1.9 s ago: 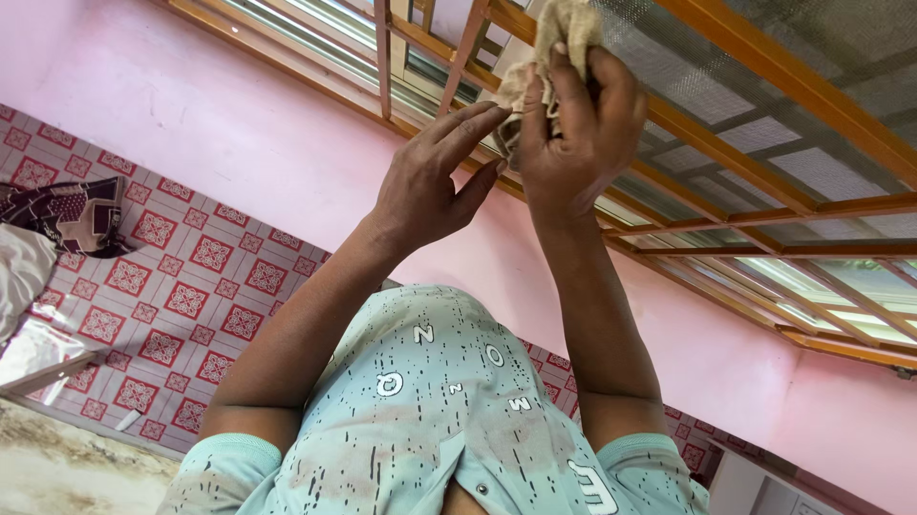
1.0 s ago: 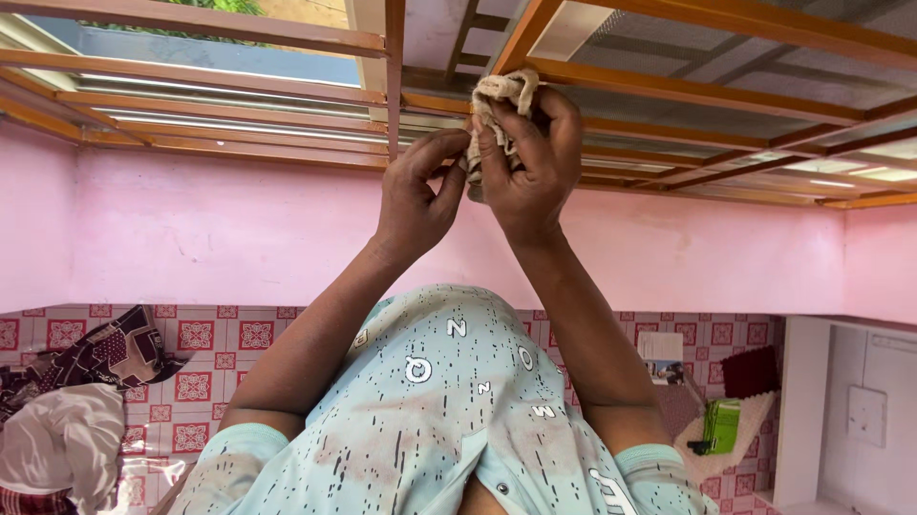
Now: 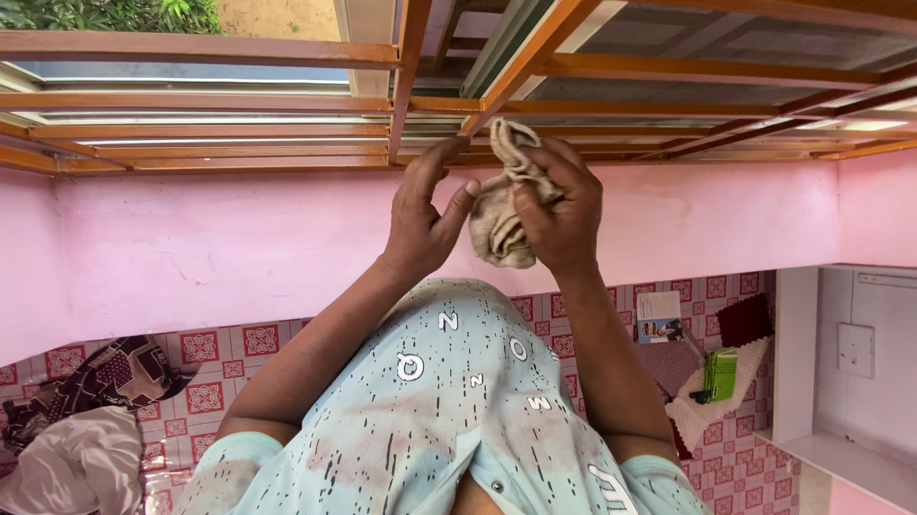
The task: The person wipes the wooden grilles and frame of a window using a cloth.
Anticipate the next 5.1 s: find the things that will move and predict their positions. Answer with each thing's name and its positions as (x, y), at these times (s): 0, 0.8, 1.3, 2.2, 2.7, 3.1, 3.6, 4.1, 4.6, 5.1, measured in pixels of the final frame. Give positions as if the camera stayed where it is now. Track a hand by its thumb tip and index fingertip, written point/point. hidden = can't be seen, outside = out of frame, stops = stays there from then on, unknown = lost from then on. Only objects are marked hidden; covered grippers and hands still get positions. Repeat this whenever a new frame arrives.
beige cleaning cloth: (504, 203) (578, 186) (583, 199) (601, 199) (595, 212) (596, 197) (625, 194) (601, 199) (534, 87) (541, 89)
left hand: (474, 184)/(461, 137) (551, 213)/(528, 166) (561, 202)/(551, 193) (589, 232)/(532, 162) (582, 219)/(582, 196) (577, 203)/(562, 180) (604, 206)/(566, 154) (581, 196)/(551, 148) (500, 88)/(481, 50) (488, 90)/(465, 54)
right hand: (527, 191)/(521, 155) (600, 190)/(604, 174) (621, 190)/(625, 147) (628, 210)/(620, 178) (624, 213)/(614, 192) (623, 177)/(604, 167) (660, 188)/(649, 158) (619, 197)/(612, 168) (503, 152)/(525, 74) (510, 144)/(527, 81)

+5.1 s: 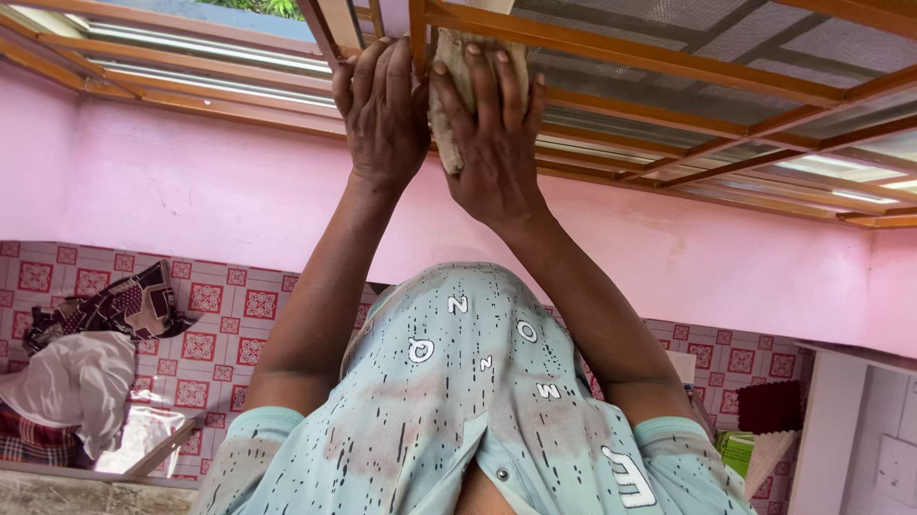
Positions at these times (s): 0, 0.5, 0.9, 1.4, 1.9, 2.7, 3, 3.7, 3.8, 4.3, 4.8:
beige cleaning cloth: (470, 83) (567, 110) (650, 136) (682, 127) (695, 147) (649, 181) (651, 174) (583, 144) (557, 141) (504, 143) (452, 144)
left hand: (426, 78)/(402, 38) (470, 144)/(484, 106) (493, 123)/(492, 81) (481, 112)/(477, 62) (486, 115)/(485, 70) (483, 119)/(486, 71) (480, 120)/(487, 71) (474, 134)/(485, 69) (468, 134)/(482, 81) (386, 143)/(357, 92) (384, 115)/(379, 108)
right hand: (443, 137)/(445, 68) (509, 136)/(538, 83) (581, 145)/(641, 110) (636, 135)/(705, 108) (663, 160)/(718, 141) (628, 179)/(661, 152) (637, 181)/(680, 159) (564, 182)/(586, 128) (547, 186)/(559, 133) (502, 174)/(499, 135) (458, 172)/(451, 133)

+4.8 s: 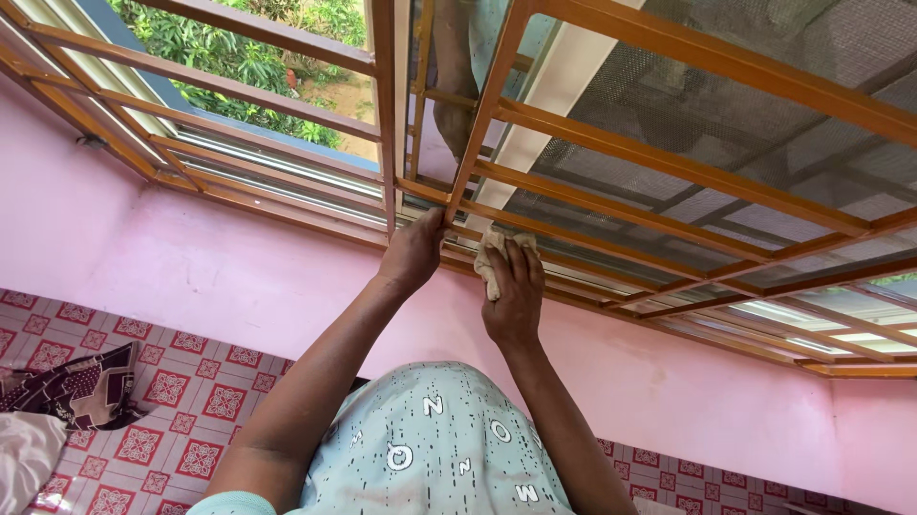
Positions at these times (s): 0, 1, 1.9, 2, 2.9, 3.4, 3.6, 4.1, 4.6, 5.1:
beige cleaning cloth: (496, 256) (449, 250) (428, 229) (424, 226) (417, 251) (414, 257) (422, 249) (428, 242) (455, 245) (488, 251)
left hand: (445, 228)/(441, 222) (437, 234)/(439, 229) (409, 229)/(437, 217) (398, 213)/(427, 208) (421, 220)/(428, 213) (426, 223)/(418, 218) (423, 222)/(420, 214) (423, 217)/(418, 213) (413, 208)/(410, 206) (402, 207)/(369, 174)
right hand: (496, 278)/(497, 248) (439, 261)/(442, 240) (421, 244)/(419, 225) (419, 242)/(415, 221) (411, 249)/(408, 233) (412, 259)/(407, 237) (420, 261)/(418, 244) (435, 261)/(439, 230) (456, 255)/(450, 229) (485, 275)/(483, 242)

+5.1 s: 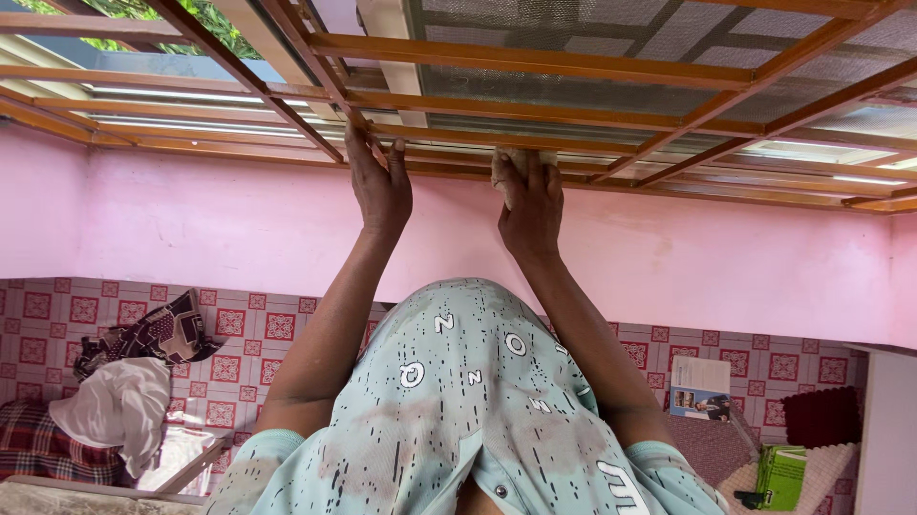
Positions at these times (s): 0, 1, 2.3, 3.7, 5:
beige cleaning cloth: (510, 166) (615, 177) (635, 191) (765, 194) (771, 193)
left hand: (399, 140)/(351, 111) (530, 198)/(543, 147) (536, 195)/(553, 146) (592, 187)/(609, 126) (600, 178)/(599, 118)
right hand: (512, 194)/(501, 158) (608, 210)/(605, 177) (629, 201)/(649, 183) (777, 194)/(804, 193) (785, 192)/(820, 184)

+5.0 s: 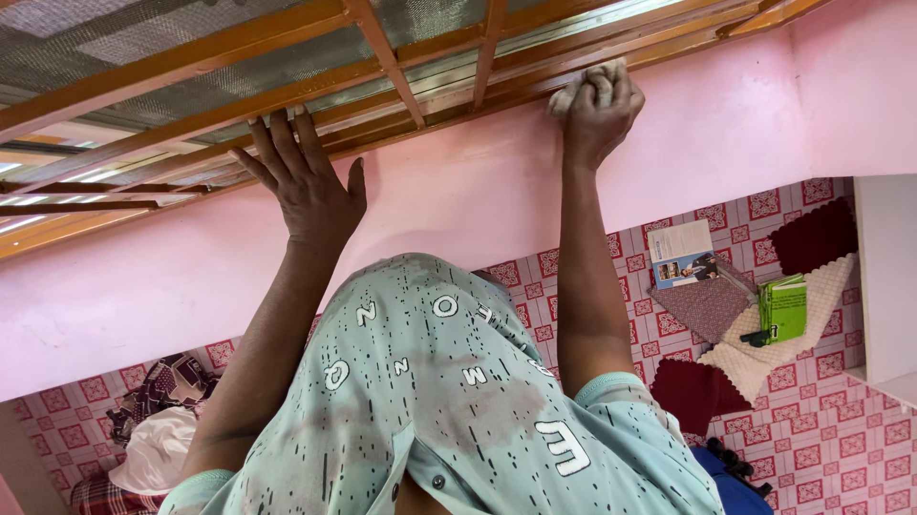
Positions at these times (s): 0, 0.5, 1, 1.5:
beige cleaning cloth: (580, 89) (610, 77) (645, 72) (713, 51)
left hand: (359, 163)/(295, 113) (359, 165)/(293, 114) (354, 160)/(280, 115) (349, 157)/(267, 113)
right hand: (593, 82)/(624, 57) (612, 75)/(649, 53) (641, 72)/(681, 53) (709, 60)/(749, 46)

